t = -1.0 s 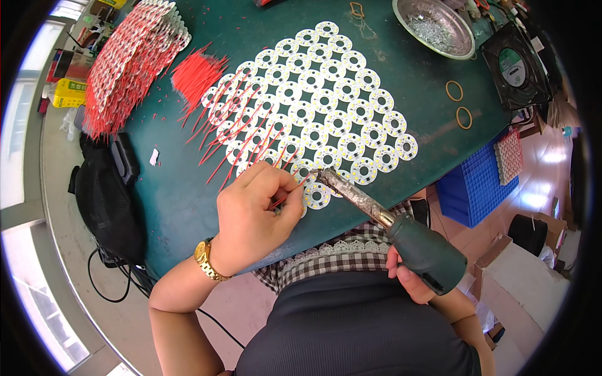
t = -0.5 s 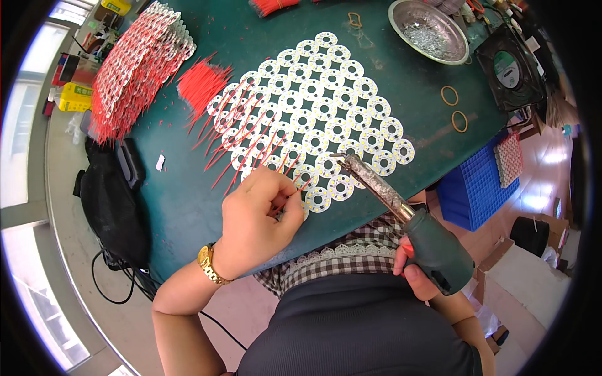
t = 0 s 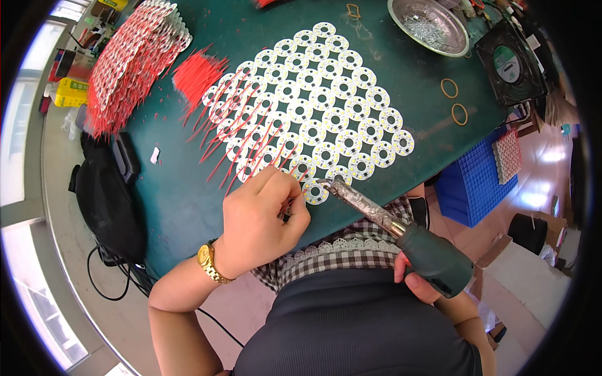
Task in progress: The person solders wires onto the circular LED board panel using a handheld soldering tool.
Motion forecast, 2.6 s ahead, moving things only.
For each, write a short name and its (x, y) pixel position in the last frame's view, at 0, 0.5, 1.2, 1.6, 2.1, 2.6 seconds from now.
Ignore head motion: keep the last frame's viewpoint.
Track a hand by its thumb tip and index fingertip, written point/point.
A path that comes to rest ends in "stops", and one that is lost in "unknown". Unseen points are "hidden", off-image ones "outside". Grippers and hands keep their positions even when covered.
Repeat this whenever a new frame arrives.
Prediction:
dark green soldering gun: (410, 238) (404, 239) (445, 171) (426, 96) (427, 130) (411, 138)
white panel of circular LED boards: (307, 115) (307, 115) (307, 115) (304, 112) (306, 136) (302, 136)
left hand: (294, 196)/(293, 196) (295, 196)/(294, 196) (301, 194)/(299, 193) (317, 210)/(319, 172) (279, 176)/(279, 161) (214, 102)/(209, 96)
right hand: (397, 284)/(396, 257) (396, 289)/(396, 262) (449, 224)/(416, 186) (428, 108)/(401, 92) (425, 154)/(407, 125) (407, 155)/(387, 129)

